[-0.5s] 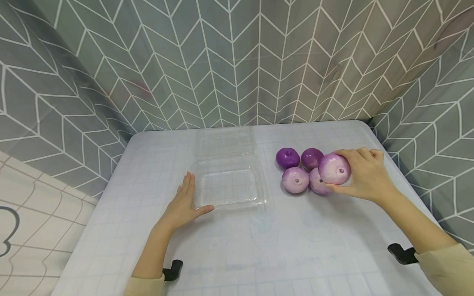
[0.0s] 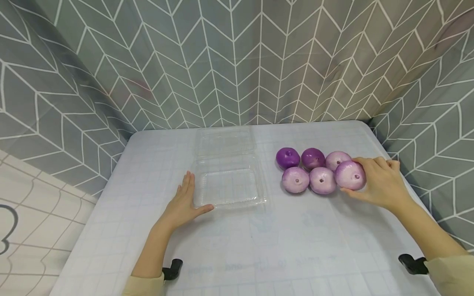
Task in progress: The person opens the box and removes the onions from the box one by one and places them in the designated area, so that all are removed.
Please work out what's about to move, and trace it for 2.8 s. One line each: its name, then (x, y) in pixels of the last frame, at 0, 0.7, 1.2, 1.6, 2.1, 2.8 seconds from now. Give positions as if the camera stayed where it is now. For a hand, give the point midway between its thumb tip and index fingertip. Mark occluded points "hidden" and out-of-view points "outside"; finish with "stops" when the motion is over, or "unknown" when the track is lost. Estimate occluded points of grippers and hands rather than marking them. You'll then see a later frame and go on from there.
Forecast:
pale purple onion: (350, 176) (352, 183) stops
right hand: (352, 177) (353, 185) (348, 187) (349, 188) (343, 179) (301, 168)

